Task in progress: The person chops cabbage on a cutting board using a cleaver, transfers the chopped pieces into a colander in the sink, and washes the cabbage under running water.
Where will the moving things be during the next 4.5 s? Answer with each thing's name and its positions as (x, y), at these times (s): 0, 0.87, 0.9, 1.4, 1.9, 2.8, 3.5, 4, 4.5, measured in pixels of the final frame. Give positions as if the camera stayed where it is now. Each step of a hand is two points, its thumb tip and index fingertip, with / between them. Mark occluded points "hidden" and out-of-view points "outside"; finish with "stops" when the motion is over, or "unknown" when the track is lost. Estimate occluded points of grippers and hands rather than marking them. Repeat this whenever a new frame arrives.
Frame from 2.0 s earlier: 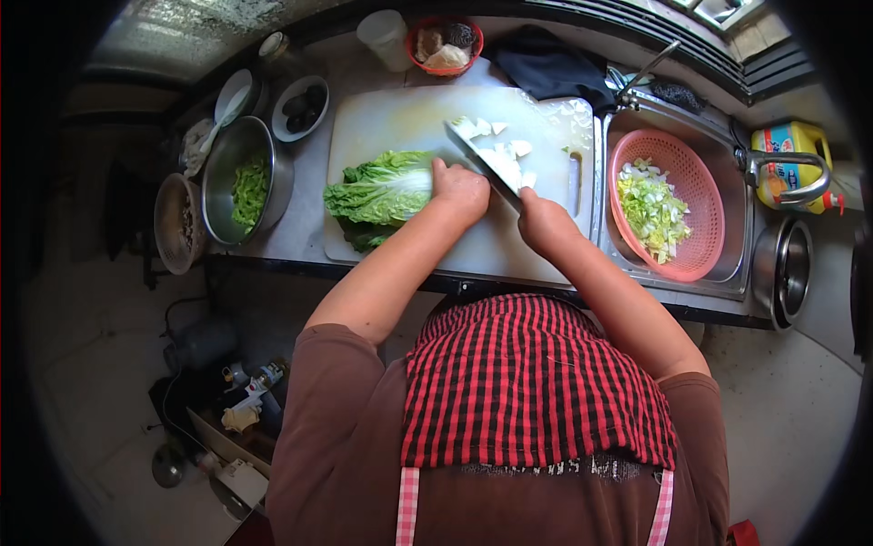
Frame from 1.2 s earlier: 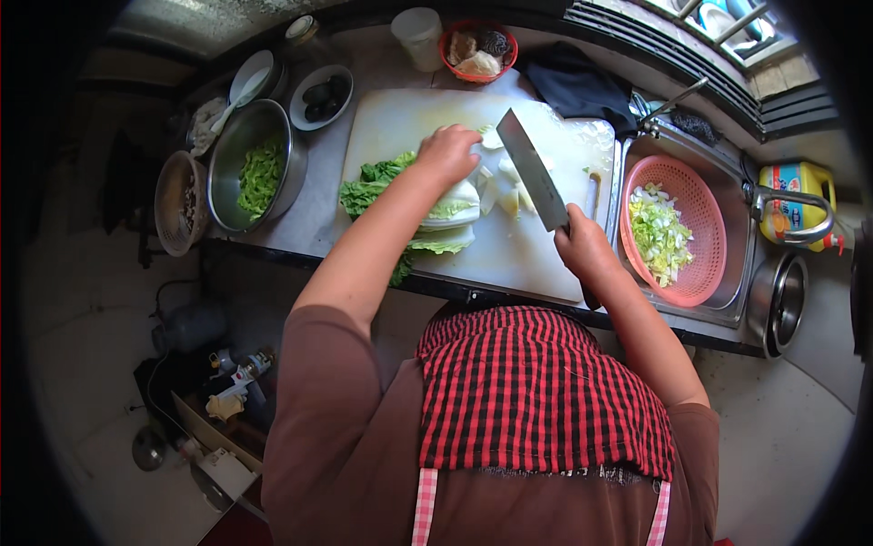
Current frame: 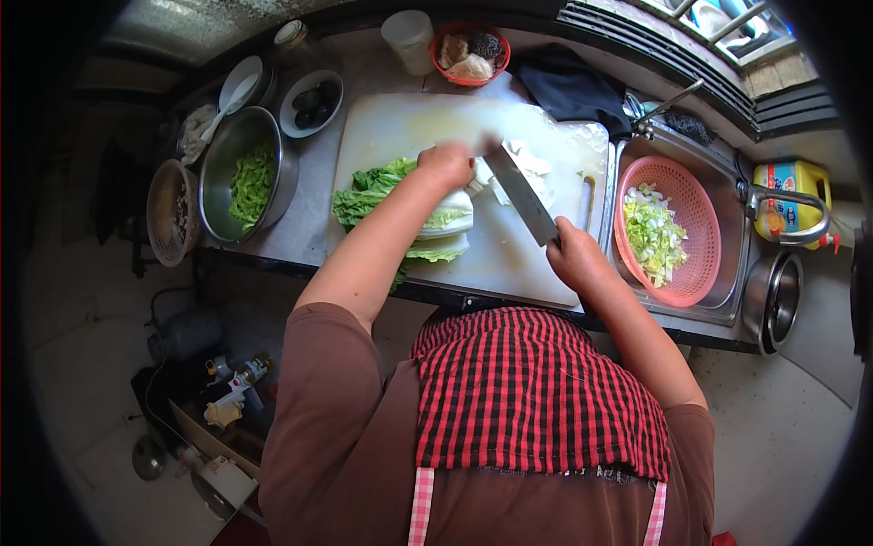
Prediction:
steel cleaver: (520, 192) (491, 186) (485, 188) (460, 197) (437, 186) (471, 165) (455, 156) (480, 191) (477, 213)
napa cabbage head: (404, 212) (403, 216) (402, 217) (403, 217) (401, 216) (419, 230) (419, 230) (434, 247) (426, 256)
left hand: (465, 170)/(469, 170) (431, 244)/(420, 180) (432, 247)/(420, 184) (441, 243)/(423, 190) (437, 253)/(424, 196) (446, 196)/(434, 186) (442, 202)/(433, 177) (453, 256)/(415, 211) (479, 260)/(434, 220)
right hand: (558, 246)/(559, 241) (546, 247)/(548, 239) (545, 249)/(546, 241) (527, 246)/(525, 244) (490, 224)/(488, 219) (538, 206)/(532, 198) (513, 203)/(510, 197) (544, 248)/(546, 240) (540, 256)/(537, 251)

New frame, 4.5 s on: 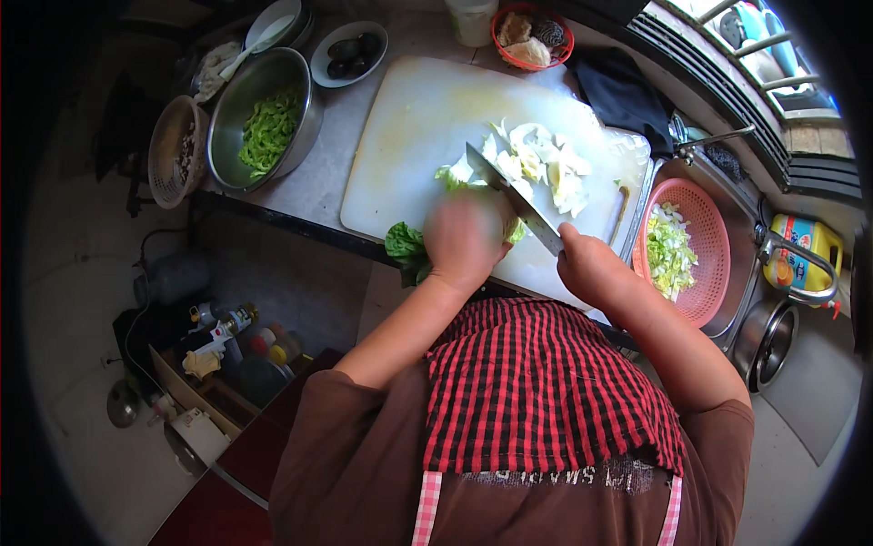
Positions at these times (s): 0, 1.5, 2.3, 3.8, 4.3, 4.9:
steel cleaver: (514, 199) (576, 190) (534, 204) (548, 199) (529, 255) (551, 198)
napa cabbage head: (450, 232) (412, 177) (412, 177) (412, 177) (413, 175) (435, 159)
left hand: (503, 246)/(466, 197) (524, 216)/(536, 187) (519, 226)/(520, 213) (496, 212)/(501, 201) (448, 167)/(404, 125) (458, 171)/(416, 118)
right hand: (570, 257)/(567, 250) (598, 268)/(603, 260) (579, 263)/(579, 260) (586, 266)/(590, 259) (583, 288)/(584, 283) (589, 242)/(590, 237)

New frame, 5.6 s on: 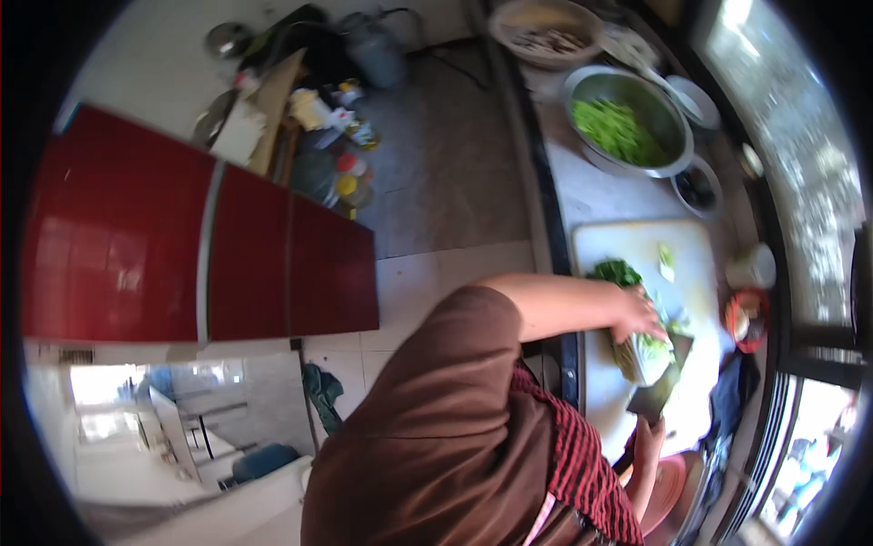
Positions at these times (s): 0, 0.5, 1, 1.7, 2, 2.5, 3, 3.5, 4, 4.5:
steel cleaver: (662, 382) (674, 375) (659, 365) (648, 320) (661, 332) (693, 344) (673, 342) (675, 322) (670, 357) (641, 337)
napa cabbage head: (634, 325) (636, 319) (638, 311) (638, 305) (635, 320) (640, 318) (640, 318) (640, 318) (621, 322) (609, 322)
left hand: (618, 336)/(659, 333) (628, 351)/(657, 342) (639, 350)/(653, 340) (640, 343)/(643, 335) (649, 317)/(653, 305) (648, 344)/(664, 318) (649, 325)/(652, 315) (648, 331)/(654, 315) (601, 349)/(635, 318) (602, 354)/(629, 320)
right hand: (643, 418)/(644, 417) (648, 437)/(651, 435) (649, 435)/(648, 429) (635, 378)/(635, 376) (642, 386)/(644, 383) (662, 400)/(666, 397) (658, 403)/(658, 401) (650, 375)/(654, 373) (645, 423)/(647, 422) (623, 400)/(622, 397)

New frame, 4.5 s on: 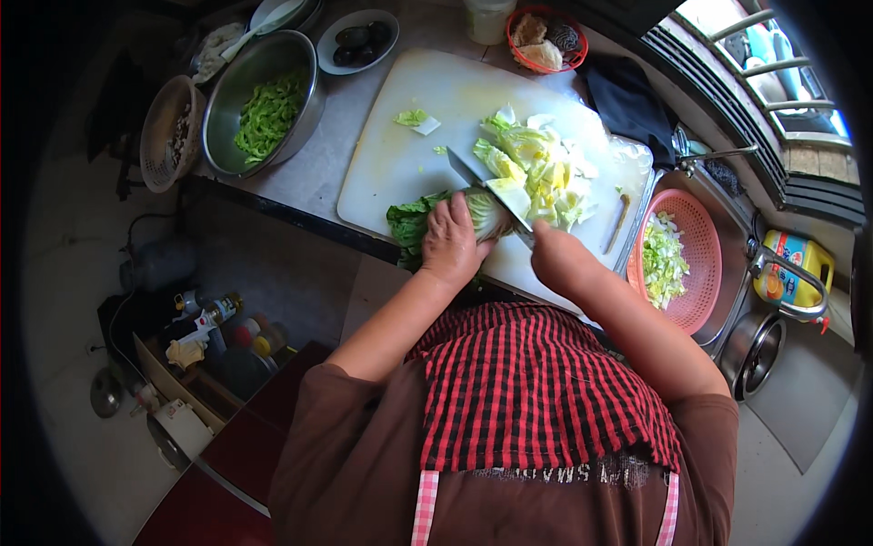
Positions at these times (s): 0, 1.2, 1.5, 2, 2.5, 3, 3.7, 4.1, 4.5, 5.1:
steel cleaver: (488, 191) (571, 202) (558, 215) (545, 221) (517, 214) (535, 190) (524, 220) (501, 201) (523, 226) (492, 206)
napa cabbage head: (447, 222) (403, 181) stops
yellow cabbage heart chunk: hidden (511, 200) (519, 213) (512, 214) (508, 221) (506, 228) (502, 223) (496, 227) (498, 232) (497, 240)
left hand: (486, 238)/(462, 194) (525, 222)/(509, 188) (524, 234)/(512, 200) (509, 238)/(510, 217) (506, 238)/(510, 220) (492, 238)/(504, 216) (507, 239)/(496, 213) (500, 243)/(490, 216) (491, 247)/(485, 221) (496, 253)/(497, 234)
right hand: (543, 251)/(541, 248) (595, 282)/(598, 275) (590, 289)/(594, 283) (592, 287)/(595, 283) (563, 264)/(565, 260) (572, 259)/(575, 252) (568, 280)/(568, 274) (546, 261)/(546, 255) (573, 284)/(573, 277) (538, 260)/(535, 254)

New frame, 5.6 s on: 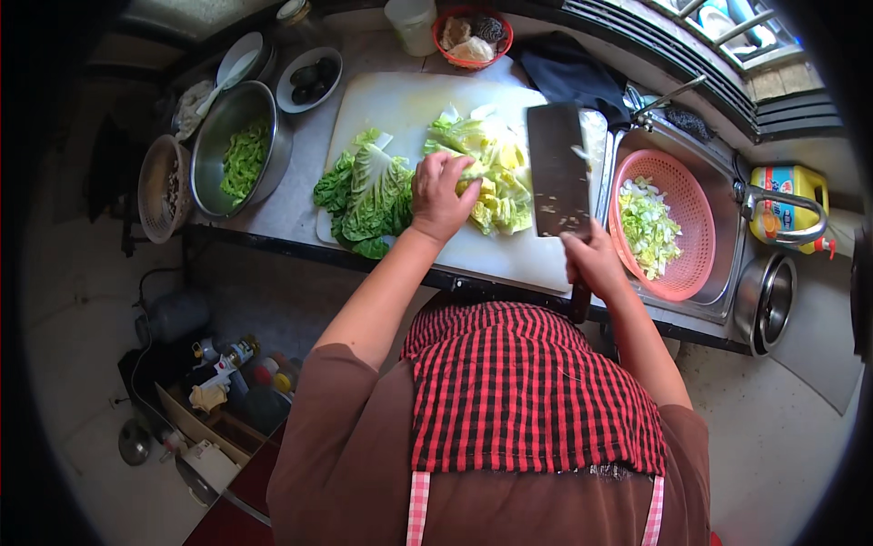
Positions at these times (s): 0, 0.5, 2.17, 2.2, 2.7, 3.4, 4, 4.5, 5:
steel cleaver: (558, 171) (568, 179) (698, 263) (701, 268) (696, 247) (589, 129) (539, 164) (513, 183) (605, 220)
pile of chopped cabbage: (488, 167) (495, 162) (474, 174) (474, 174) (474, 174) (474, 174) (470, 165) (475, 163) (589, 184)
left hand: (478, 190)/(468, 162) (528, 192)/(515, 134) (676, 252)/(682, 229) (672, 251)/(678, 229) (682, 294)/(694, 265) (508, 259)/(504, 216) (509, 205)/(478, 151) (516, 201)/(503, 163) (610, 230)/(617, 190)
right hand: (566, 238)/(567, 233) (568, 230)/(570, 226) (669, 294)/(669, 291) (670, 295)/(670, 291) (674, 299)/(673, 296) (618, 185)/(618, 176) (557, 216)/(559, 214) (515, 237)/(519, 233) (593, 263)/(593, 259)

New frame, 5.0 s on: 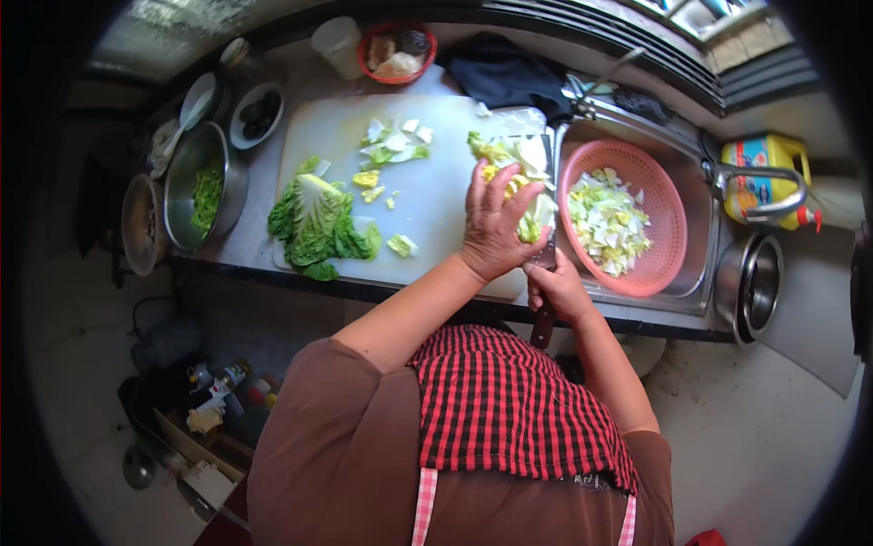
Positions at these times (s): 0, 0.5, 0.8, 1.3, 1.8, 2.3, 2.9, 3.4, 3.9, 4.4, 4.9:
steel cleaver: (540, 218) (669, 245) (641, 216) (477, 184) (404, 238) (429, 176) (433, 165) (398, 186) (377, 185) (395, 186) (383, 182)
napa cabbage head: (316, 222) (316, 222) (316, 222) (316, 222) (324, 205) (344, 221) (370, 197) (375, 208) (369, 218) stops
pile of chopped cabbage: (516, 184) (611, 222) (598, 212) stops
left hand: (545, 229)/(542, 186) (632, 237)/(634, 202) (503, 129)/(492, 105) (367, 203)/(326, 169) (334, 212)/(311, 174) (339, 235)/(334, 194) (360, 210)/(353, 183) (367, 219)/(359, 204) (371, 227)/(356, 209) (377, 222)/(352, 208) (385, 228)/(359, 211)
right hand: (531, 266)/(532, 261) (657, 289)/(658, 286) (641, 270)/(639, 266) (523, 249)/(520, 243) (466, 263)/(465, 259) (475, 224)/(479, 222) (483, 228)/(486, 224) (459, 229)/(458, 223) (433, 220)/(432, 215) (457, 238)/(458, 230) (433, 232)/(434, 222)

